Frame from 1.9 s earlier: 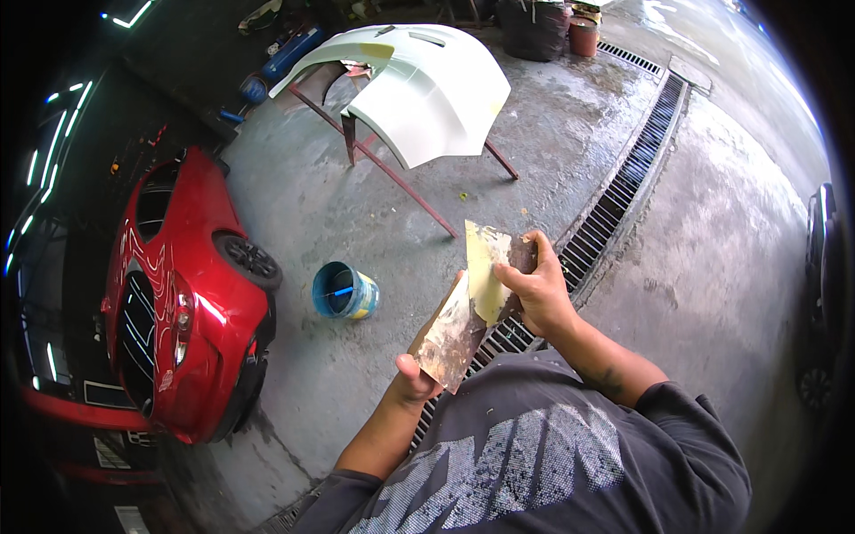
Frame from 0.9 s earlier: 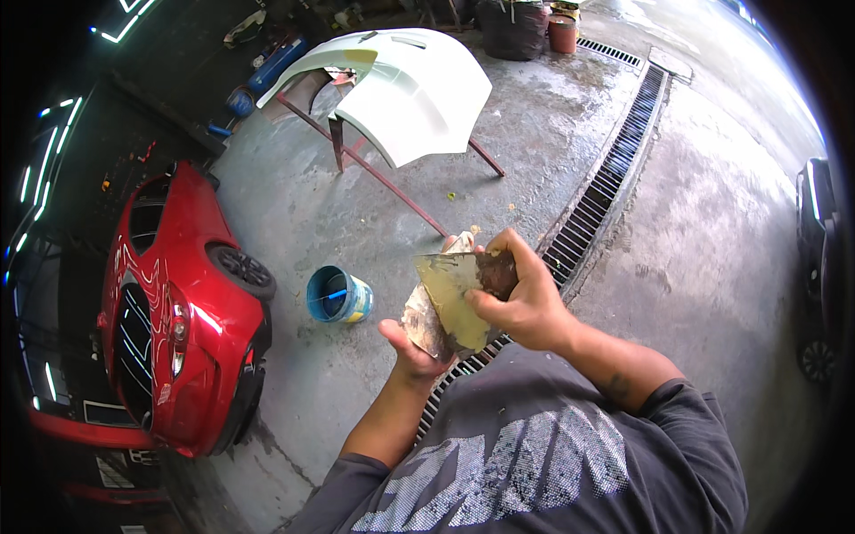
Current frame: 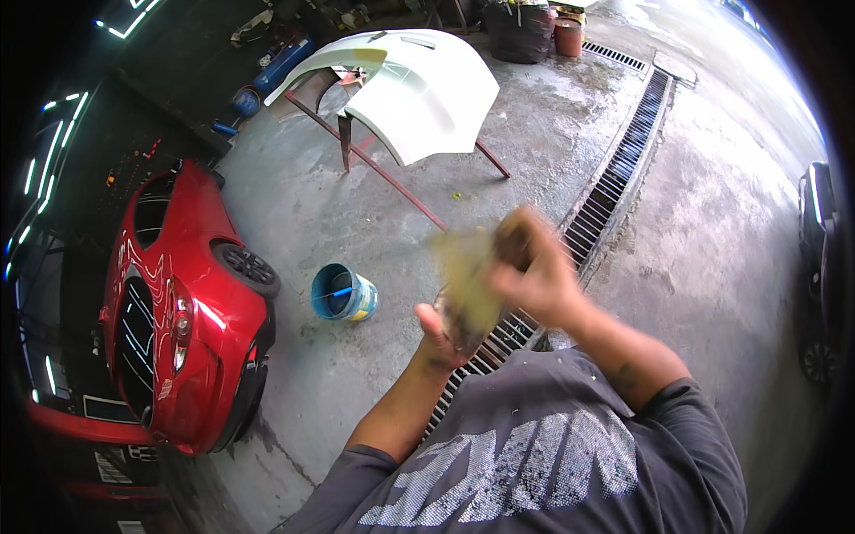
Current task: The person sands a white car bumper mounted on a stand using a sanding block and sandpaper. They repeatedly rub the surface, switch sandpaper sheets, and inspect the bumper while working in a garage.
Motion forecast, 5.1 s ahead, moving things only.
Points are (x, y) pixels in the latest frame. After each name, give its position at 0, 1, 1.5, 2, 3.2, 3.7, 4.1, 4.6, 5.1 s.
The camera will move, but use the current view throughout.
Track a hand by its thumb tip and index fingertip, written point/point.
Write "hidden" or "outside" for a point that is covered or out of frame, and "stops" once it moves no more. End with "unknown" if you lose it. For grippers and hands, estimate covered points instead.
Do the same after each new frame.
metal putty scraper with yellow filler: (477, 276) (517, 285) (509, 278) (510, 287) (527, 246) (528, 231) (471, 315) (470, 326) (476, 316)
dark stained metal putty scraper: (454, 324) (473, 319) (477, 330) (445, 312) (472, 320) (469, 315) (443, 331) (482, 273) (490, 272)
left hand: (399, 311)/(482, 253) (452, 301)/(463, 270) (414, 334)/(494, 265) (379, 297)/(456, 264) (423, 326)/(488, 271) (417, 326)/(482, 275) (420, 327)/(487, 273) (428, 324)/(491, 268) (427, 329)/(493, 272)
right hand: (491, 253)/(507, 224) (521, 278)/(532, 259) (512, 272)/(520, 256) (519, 277)/(523, 263) (519, 255)/(534, 240) (507, 256)/(530, 237) (493, 283)/(515, 256) (491, 293)/(514, 265) (504, 273)/(527, 249)

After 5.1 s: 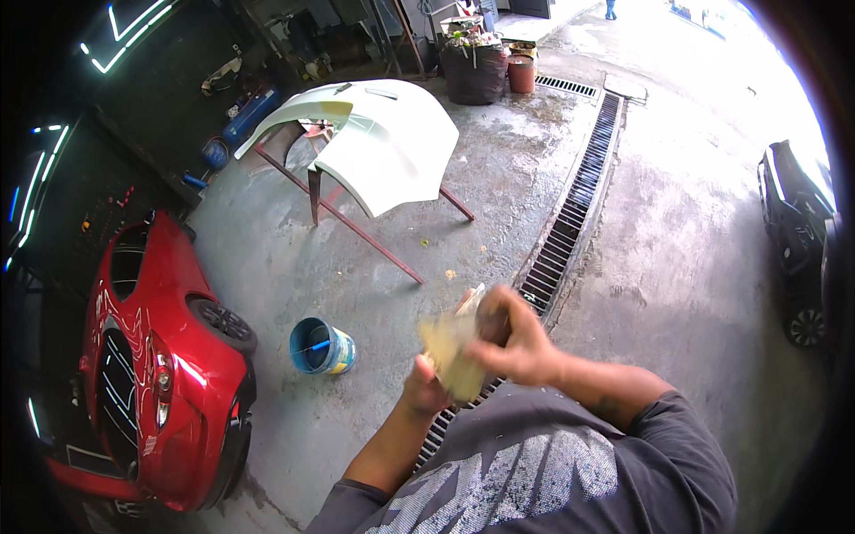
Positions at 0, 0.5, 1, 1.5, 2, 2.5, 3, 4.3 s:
metal putty scraper with yellow filler: (458, 348) (471, 318) (489, 330) (499, 311) (530, 286) (518, 283) (501, 260) (439, 309)
dark stained metal putty scraper: (466, 308) (456, 370) (454, 351) (453, 334) (449, 324) (462, 334) (459, 326) (541, 296)
left hand: (416, 363)/(469, 309) (418, 369)/(472, 302) (454, 315)/(433, 288) (402, 316)/(473, 284) (376, 319)/(465, 278) (404, 334)/(481, 284) (407, 318)/(476, 283) (423, 306)/(427, 299)
right hand: (479, 308)/(498, 284) (490, 295)/(504, 274) (495, 314)/(498, 298) (501, 306)/(518, 291) (529, 282)/(545, 270) (511, 282)/(530, 264) (484, 277)/(505, 260) (553, 290)/(545, 283)

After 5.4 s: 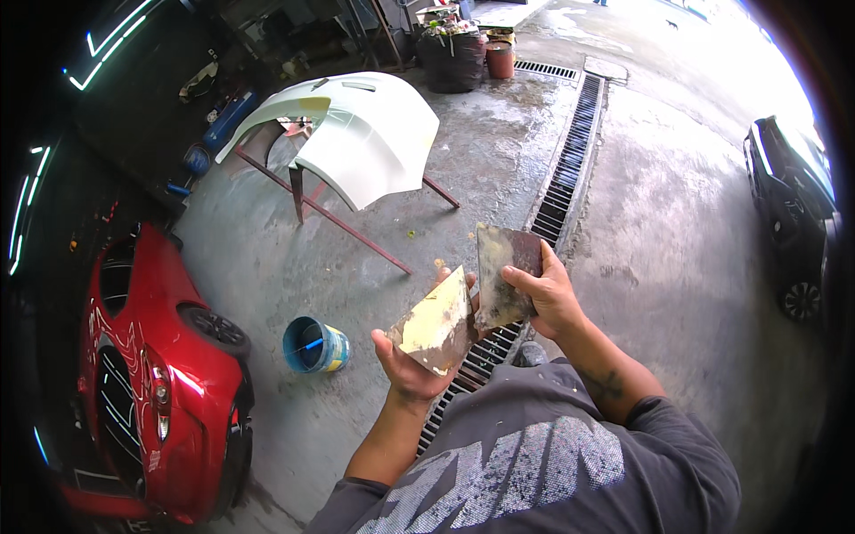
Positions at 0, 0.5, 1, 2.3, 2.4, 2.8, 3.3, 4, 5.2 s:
metal putty scraper with yellow filler: (434, 324) (448, 333) (448, 339) (439, 332) (450, 327) (438, 314) (441, 312) (418, 303) (427, 313)
dark stained metal putty scraper: (508, 275) (503, 276) (502, 289) (476, 291) (494, 260) (489, 253) (491, 259) (498, 268) (473, 287)
left hand: (359, 329)/(450, 273) (397, 359)/(465, 288) (382, 346)/(459, 306) (381, 324)/(462, 283) (384, 318)/(464, 278) (377, 306)/(454, 265) (378, 293)/(460, 264) (353, 304)/(413, 256) (391, 274)/(447, 257)
right hand: (505, 270)/(510, 242) (496, 274)/(508, 242) (492, 293)/(504, 254) (479, 279)/(486, 242) (484, 261)/(491, 225) (472, 276)/(482, 234) (470, 277)/(483, 236) (487, 265)/(492, 240) (472, 287)/(487, 247)

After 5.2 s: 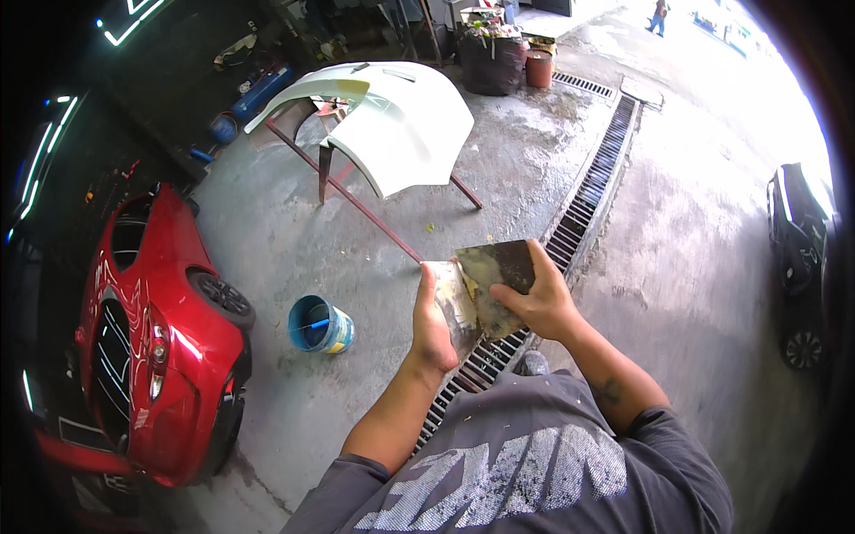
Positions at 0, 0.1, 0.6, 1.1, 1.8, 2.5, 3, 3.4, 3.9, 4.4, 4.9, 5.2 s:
metal putty scraper with yellow filler: (452, 304) (459, 300) (467, 300) (402, 350) (328, 276) (349, 187) hidden hidden hidden hidden hidden hidden
dark stained metal putty scraper: (498, 286) (513, 279) (514, 252) (438, 288) (376, 274) (361, 193) (339, 190) (319, 204) (309, 204) (322, 200) (321, 191) (318, 198)
left hand: (423, 261)/(478, 252) (420, 261)/(479, 253) (426, 271)/(483, 255) (363, 329)/(409, 313) (315, 262)/(325, 262) (347, 190)/(348, 177) (323, 188)/(326, 187) (320, 205)/(322, 204) (313, 214)/(313, 216) (309, 186)/(317, 185) (307, 186)/(316, 178) (310, 175)/(315, 175)
right hand: (498, 285)/(517, 248) (503, 286)/(519, 252) (492, 280)/(506, 240) (433, 288)/(439, 253) (375, 249)/(371, 247) (364, 191)/(368, 192) (342, 193)/(347, 197) (319, 206)/(323, 210) (309, 207)/(314, 211) (323, 206)/(331, 208) (327, 198)/(333, 198) (320, 202)/(325, 198)

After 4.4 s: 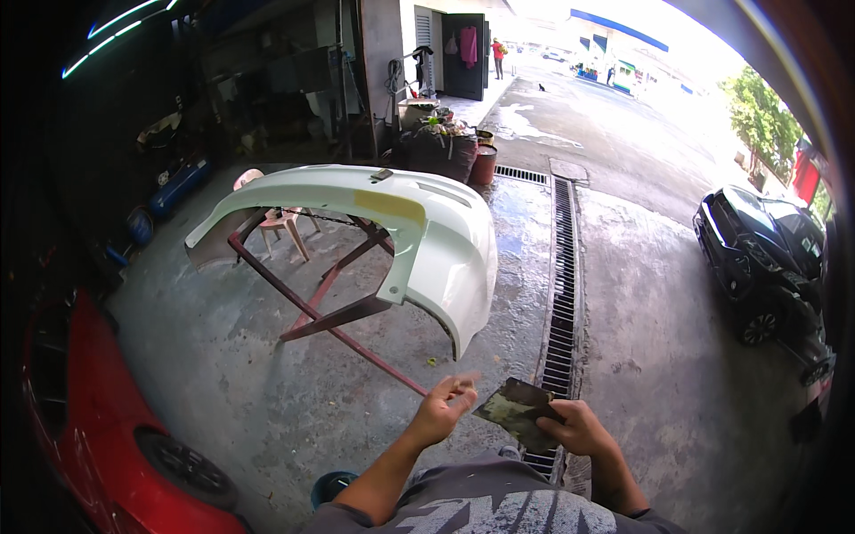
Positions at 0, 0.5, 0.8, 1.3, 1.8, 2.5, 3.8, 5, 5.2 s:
metal putty scraper with yellow filler: hidden hidden hidden (554, 393) (548, 393) (525, 351) (541, 380) (523, 370) (490, 400)
dark stained metal putty scraper: (518, 413) (525, 403) (523, 413) (567, 383) (566, 383) (534, 369) (466, 392) hidden hidden
left hand: (477, 394)/(477, 388) (495, 400)/(497, 383) (506, 384)/(505, 381) (451, 393)/(444, 414) (474, 415)/(459, 430) (517, 398)/(519, 388) (415, 374)/(475, 351) (465, 422)/(508, 379) (439, 423)/(488, 374)
right hand: (540, 423)/(546, 422) (544, 412)/(545, 408) (540, 420)/(537, 412) (578, 393)/(577, 389) (575, 388)/(571, 386) (557, 370)/(550, 358) (546, 380)/(550, 365) (526, 382)/(540, 353) (499, 390)/(514, 360)

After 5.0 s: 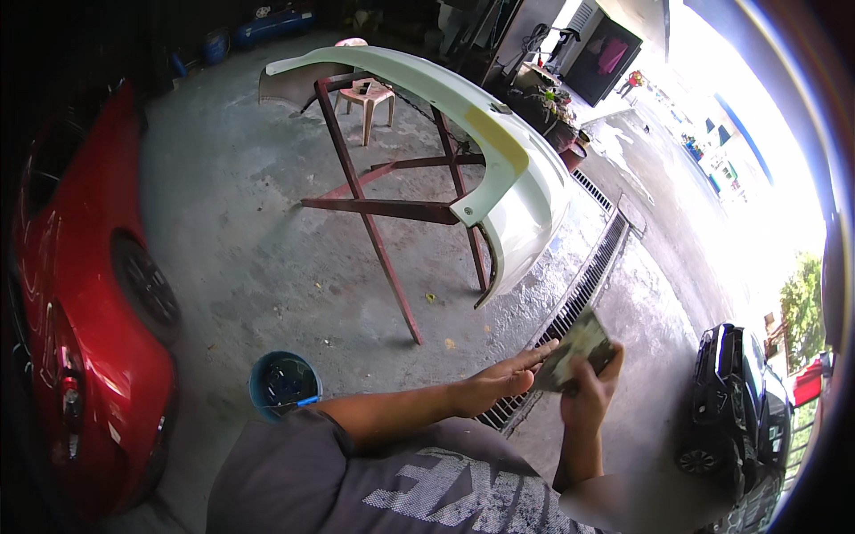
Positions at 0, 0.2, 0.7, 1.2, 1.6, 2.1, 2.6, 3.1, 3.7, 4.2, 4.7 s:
metal putty scraper with yellow filler: (577, 352) (537, 363) (494, 345) (538, 337) (474, 368) (508, 423) (565, 459) (563, 509) (569, 495) (581, 479) (583, 439)
dark stained metal putty scraper: hidden hidden hidden (456, 322) (438, 362) (464, 382) (540, 443) (592, 486) (570, 504) (554, 517) (585, 482)
left hand: (530, 372)/(559, 353) (505, 361)/(545, 338) (442, 334)/(494, 335) (405, 272)/(495, 300) (419, 329)/(489, 336) (471, 366)/(462, 332) (528, 403)/(575, 410) (573, 487)/(583, 474) (573, 494)/(579, 471) (573, 498)/(574, 487) (578, 451)/(576, 435)
right hand: (575, 365)/(598, 346) (555, 359)/(579, 339) (493, 349)/(522, 329) (541, 335)/(562, 328) (496, 362)/(528, 348) (519, 420)/(536, 400) (575, 458)/(590, 448) (570, 505)/(591, 488) (576, 499)/(586, 479) (588, 485)/(581, 477) (587, 494)/(589, 485)

